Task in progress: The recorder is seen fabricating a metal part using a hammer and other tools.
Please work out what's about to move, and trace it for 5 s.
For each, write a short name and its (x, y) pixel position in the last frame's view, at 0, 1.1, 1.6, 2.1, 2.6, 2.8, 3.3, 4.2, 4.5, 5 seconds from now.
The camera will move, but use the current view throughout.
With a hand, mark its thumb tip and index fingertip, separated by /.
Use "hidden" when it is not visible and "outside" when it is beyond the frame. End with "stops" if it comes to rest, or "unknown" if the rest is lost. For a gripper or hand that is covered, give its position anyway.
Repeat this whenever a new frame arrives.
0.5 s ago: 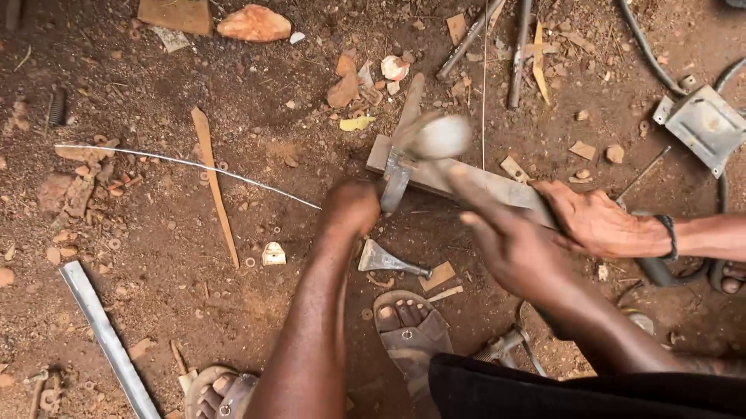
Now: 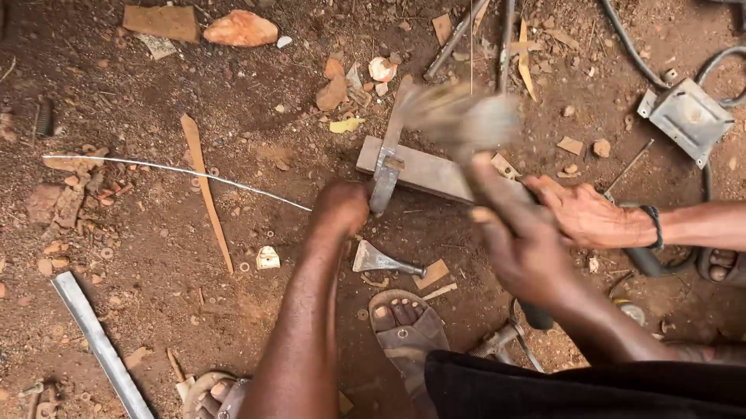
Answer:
metal hammer: (478, 142) (493, 296) (477, 301) stops
curved metal strip: (389, 161) (381, 179) (379, 200) (435, 244) (442, 261) (444, 262) (450, 264) (507, 202) (510, 197) (500, 209)
steel rail block anvil: (449, 179) (449, 179) (449, 179) (449, 179) (449, 179) (449, 179) (449, 179) (458, 194) (446, 174) (445, 173)
left hand: (368, 191)/(382, 195) (373, 213)/(382, 225) (365, 230)/(365, 231) (378, 270)/(372, 249) (395, 278)/(399, 243) (401, 278)/(407, 241) (404, 273)/(412, 238) (416, 207)/(413, 134) (411, 201)/(421, 124) (392, 186)/(444, 128)
right hand: (475, 219)/(476, 165) (528, 240)/(518, 194) (530, 257)/(524, 199) (558, 296)/(562, 271) (483, 281)/(490, 242) (480, 278)/(485, 253) (480, 279)/(495, 257) (537, 248)/(539, 235) (547, 250)/(547, 236) (537, 256)/(537, 246)

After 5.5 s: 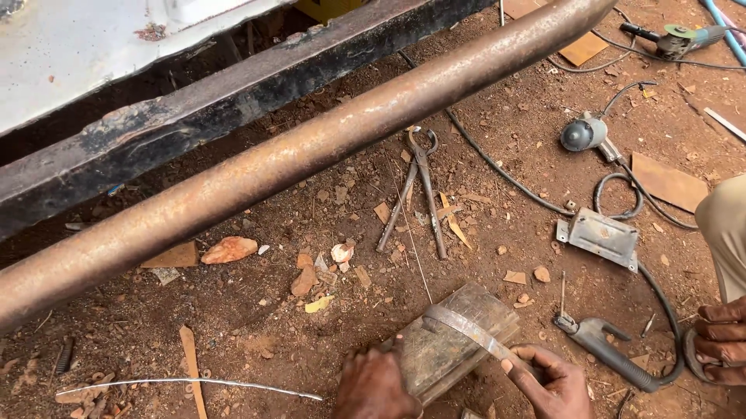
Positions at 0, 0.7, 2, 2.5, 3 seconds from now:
curved metal strip: (472, 331) (440, 311) (458, 306) (446, 308) (432, 310)
steel rail block anvil: (443, 346) (423, 321) (430, 326) hidden hidden
left hand: (395, 398)/(387, 334) (370, 360)/(380, 325) (393, 379)/(384, 327) (371, 396)/(362, 372) (384, 366)/(377, 350)
right hand: (511, 366)/(510, 355) (463, 366)/(461, 331) (478, 356)/(469, 323) (419, 307)/(400, 293) (463, 264)/(437, 263)

